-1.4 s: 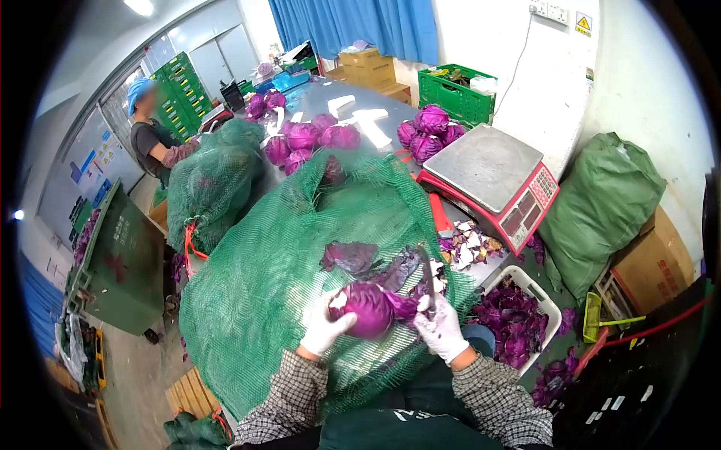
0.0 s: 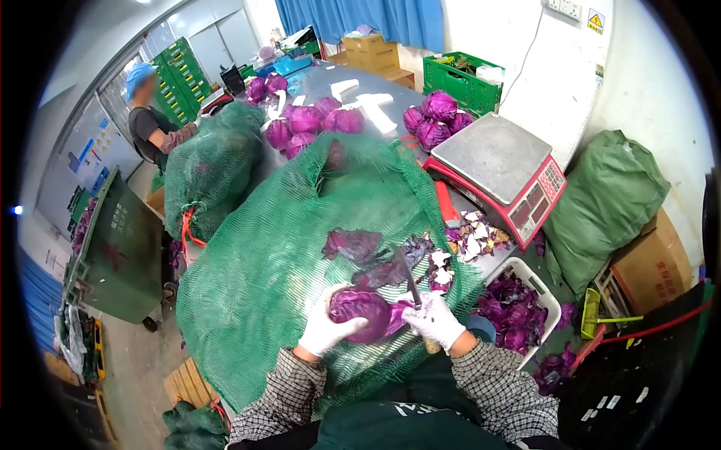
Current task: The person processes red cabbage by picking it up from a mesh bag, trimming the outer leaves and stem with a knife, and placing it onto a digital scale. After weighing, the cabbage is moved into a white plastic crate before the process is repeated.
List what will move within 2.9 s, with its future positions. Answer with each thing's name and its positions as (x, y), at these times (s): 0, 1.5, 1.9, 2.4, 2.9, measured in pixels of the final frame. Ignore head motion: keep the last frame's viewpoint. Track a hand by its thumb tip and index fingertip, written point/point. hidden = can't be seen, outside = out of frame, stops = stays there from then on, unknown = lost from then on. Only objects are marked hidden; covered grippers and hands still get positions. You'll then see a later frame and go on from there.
red cabbage head: (360, 314) (363, 348) (353, 361) (346, 328) (338, 298)
curved trimming knife: (411, 286) (516, 269) (474, 277) (530, 267) (433, 308)
purple outer cabbage leaf: (398, 316) (405, 320) (422, 311) hidden hidden
left hand: (366, 324)/(347, 287) (399, 345)/(396, 323) (368, 349)/(390, 325) (340, 305)/(378, 292) (317, 298)/(358, 283)
right hand: (401, 315)/(398, 307) (499, 293)/(504, 287) (452, 309)/(455, 303) (513, 292)/(527, 266) (418, 337)/(417, 325)

